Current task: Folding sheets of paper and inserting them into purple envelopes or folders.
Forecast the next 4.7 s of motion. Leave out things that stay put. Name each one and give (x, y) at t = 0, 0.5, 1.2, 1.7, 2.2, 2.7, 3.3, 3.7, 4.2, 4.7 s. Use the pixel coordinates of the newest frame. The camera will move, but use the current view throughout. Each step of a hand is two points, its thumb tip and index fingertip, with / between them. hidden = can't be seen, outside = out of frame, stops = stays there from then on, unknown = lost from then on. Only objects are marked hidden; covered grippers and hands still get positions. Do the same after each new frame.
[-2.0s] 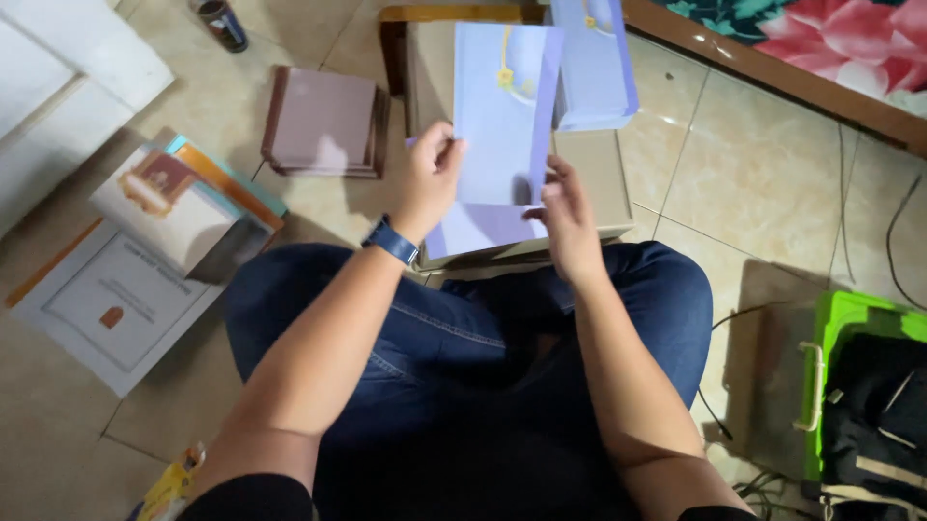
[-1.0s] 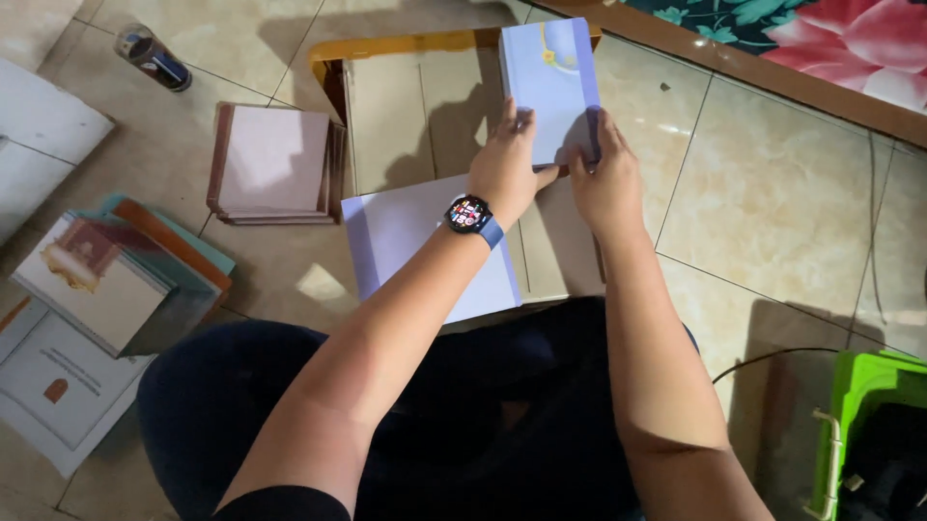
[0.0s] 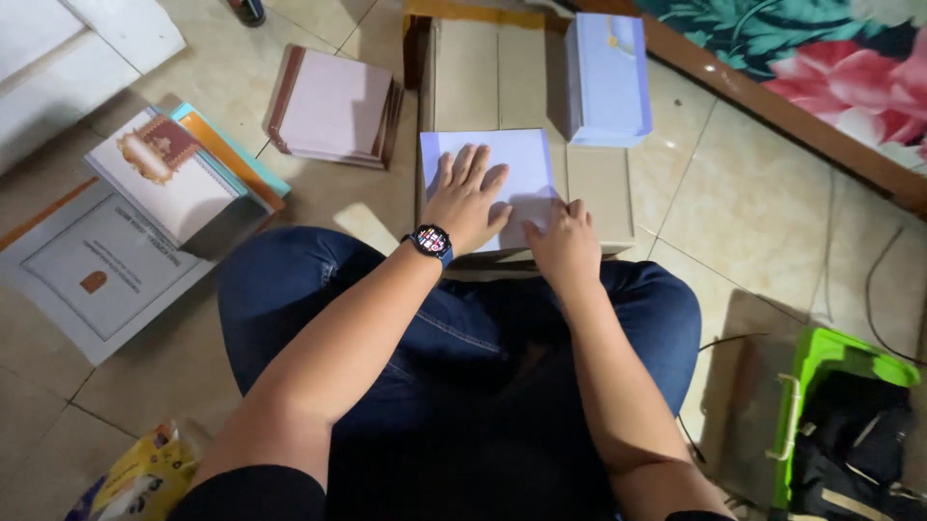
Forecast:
purple card with gold ornament: (490, 188) (491, 185) (487, 184) (484, 184) (484, 184) (484, 184) (482, 182) (459, 193) stops
left hand: (508, 209)/(505, 168) (504, 202)/(492, 161) (520, 185)/(502, 172) (523, 180)/(500, 172) (525, 183)/(501, 172) (522, 183)/(501, 174) (485, 175)/(481, 134) (460, 178)/(469, 147) (471, 179)/(466, 140) (474, 179)/(468, 140)
right hand: (523, 229)/(556, 204) (553, 218)/(557, 187) (526, 224)/(523, 195) (525, 222)/(518, 198) (526, 222)/(520, 199) (526, 220)/(521, 198) (529, 216)/(518, 199) (489, 233)/(483, 200) (483, 171)/(472, 134) (487, 180)/(476, 142)

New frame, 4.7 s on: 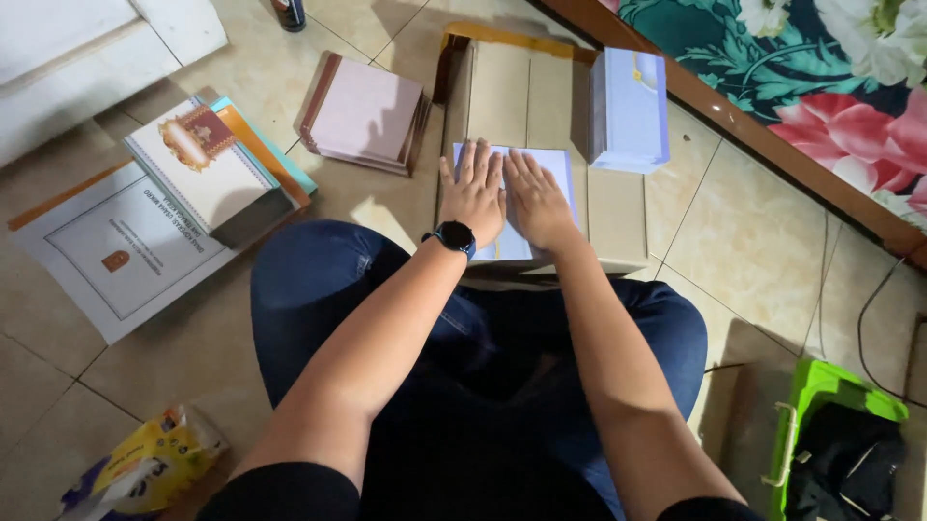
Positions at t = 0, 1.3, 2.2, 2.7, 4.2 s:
purple card with gold ornament: (482, 203) (477, 237) (642, 119) (667, 106) (644, 113)
left hand: (501, 191)/(498, 154) (479, 231)/(460, 168) (601, 145)/(592, 109) (632, 175)/(622, 118) (539, 239)/(528, 196)
right hand: (512, 193)/(505, 157) (587, 231)/(576, 215) (666, 174)/(683, 146) (694, 159)/(699, 131) (555, 259)/(580, 234)

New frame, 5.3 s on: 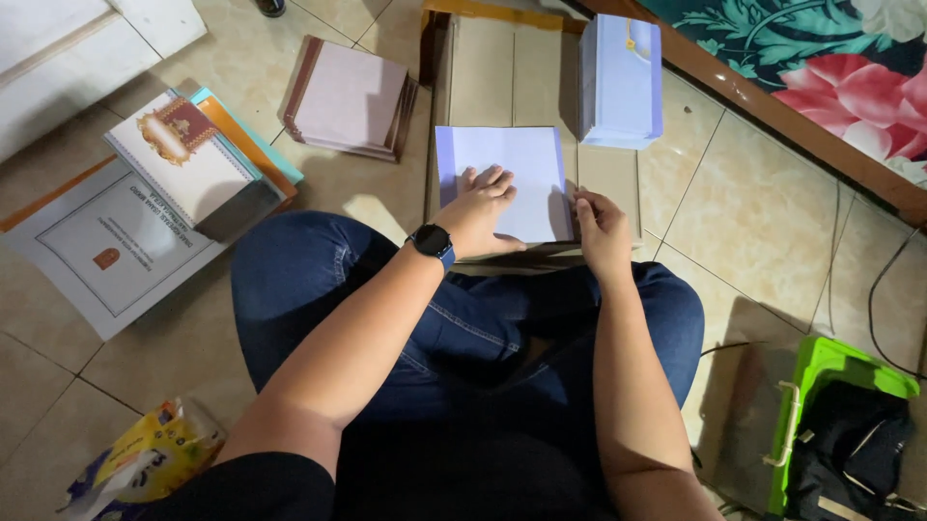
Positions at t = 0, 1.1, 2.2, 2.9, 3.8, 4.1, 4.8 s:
purple card with gold ornament: (503, 185) (504, 183) (511, 176) (466, 178) (470, 184) (469, 187) (465, 217)
left hand: (527, 249)/(513, 190) (522, 240)/(515, 193) (544, 182)/(527, 187) (481, 179)/(477, 141) (483, 194)/(500, 169) (487, 213)/(513, 193) (474, 169)/(471, 173)
right hand: (582, 205)/(573, 198) (558, 229)/(567, 216) (557, 228)/(528, 204) (507, 221)/(490, 194) (515, 249)/(506, 195) (566, 251)/(532, 205) (555, 252)/(534, 206)

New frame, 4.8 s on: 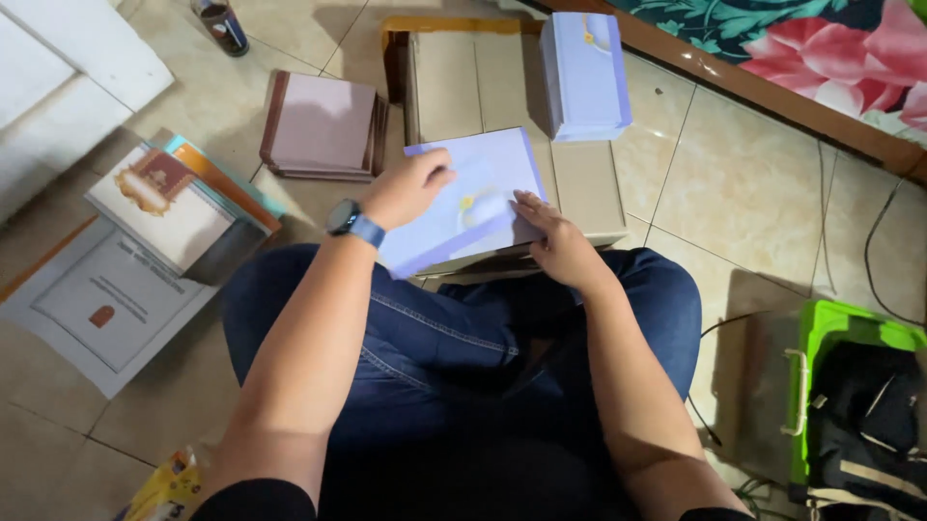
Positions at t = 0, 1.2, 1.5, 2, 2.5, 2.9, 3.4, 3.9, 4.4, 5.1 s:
purple card with gold ornament: (446, 224) (589, 72) (592, 65) (569, 76) stops
purple card with gold ornament: (495, 159) (495, 159) (495, 159) (474, 193) (464, 192) (488, 190) (471, 183) (475, 177) (472, 178) (464, 178)
left hand: (449, 176)/(446, 181) (590, 134)/(574, 76) (587, 135)/(576, 66) (488, 198)/(469, 161) (473, 194)/(457, 159) (503, 265)/(485, 179) (499, 248)/(476, 183) (499, 229)/(472, 175) (499, 223)/(474, 167) (489, 193)/(464, 165)
right hand: (538, 249)/(512, 206) (617, 90)/(637, 61) (626, 86)/(658, 53) (493, 194)/(501, 181) (525, 176)/(519, 170) (545, 172)/(538, 173) (536, 175)/(528, 177) (508, 216)/(502, 200) (518, 176)/(511, 176) (490, 199)/(484, 186)

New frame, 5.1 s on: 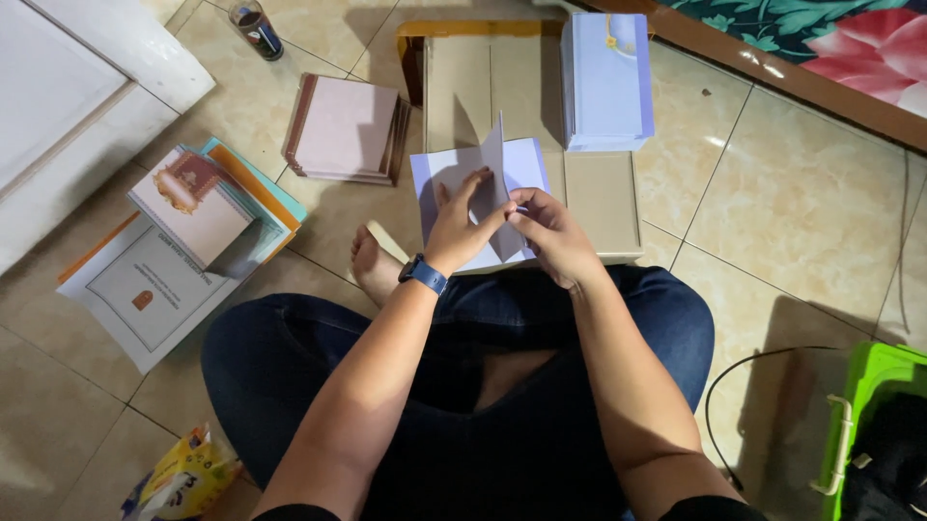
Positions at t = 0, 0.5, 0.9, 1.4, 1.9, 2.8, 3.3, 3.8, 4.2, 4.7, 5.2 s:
purple card with gold ornament: (478, 200) (480, 198) (480, 199) (459, 201) (446, 203) (447, 203) (451, 213) (444, 203) (508, 155) (569, 130) (599, 128)
purple card with gold ornament: hidden hidden hidden hidden hidden hidden hidden (550, 211) (550, 211) (489, 231) (474, 192)
left hand: (513, 207)/(491, 176) (502, 201)/(489, 172) (505, 207)/(497, 210) (459, 181)/(447, 159) (470, 188)/(466, 151) (462, 180)/(455, 144) (476, 248)/(496, 201) (470, 183)/(466, 175) (476, 112)/(477, 123) (505, 285)/(499, 229) (471, 248)/(497, 214)
right hand: (510, 217)/(506, 201) (512, 216)/(510, 191) (525, 208)/(527, 191) (488, 239)/(478, 208) (489, 237)/(477, 195) (491, 227)/(476, 186) (556, 181)/(554, 150) (555, 177)/(540, 156) (548, 189)/(548, 156) (575, 173)/(582, 156) (598, 171)/(609, 153)

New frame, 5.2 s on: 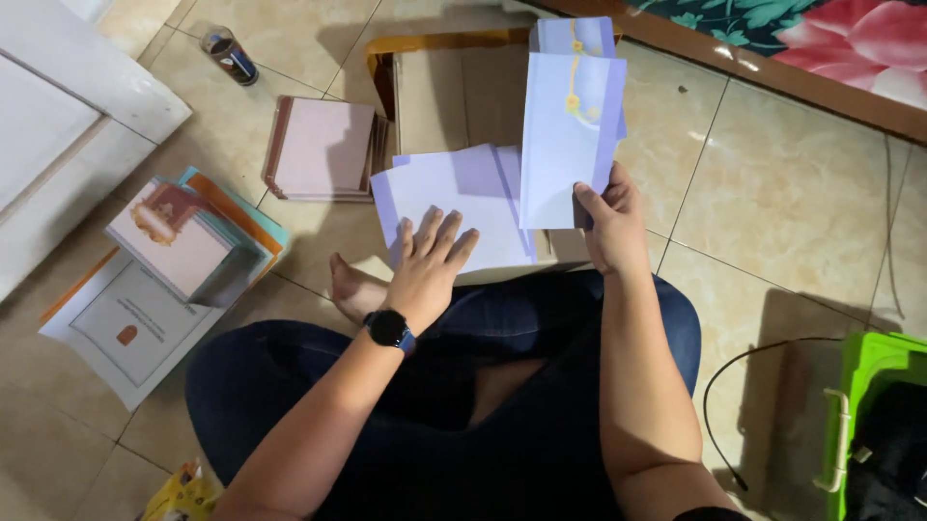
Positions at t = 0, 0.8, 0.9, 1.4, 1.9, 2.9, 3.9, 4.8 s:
purple card with gold ornament: (571, 140) (581, 78) stops
purple card with gold ornament: (450, 211) (437, 219) (437, 219) (437, 219) (444, 218) (442, 215) (437, 212) (433, 221)
left hand: (453, 266)/(476, 230) (588, 168)/(555, 80) (575, 155)/(549, 84) (551, 171)/(532, 111) (479, 283)/(464, 219) (414, 218)/(418, 184) (417, 219)/(409, 190) (418, 212)/(403, 175)
right hand: (573, 183)/(583, 164) (601, 111)/(636, 73) (601, 113)/(633, 77) (609, 114)/(643, 64) (510, 235)/(509, 212) (469, 250)/(456, 233) (428, 290)/(458, 200) (475, 253)/(455, 218)

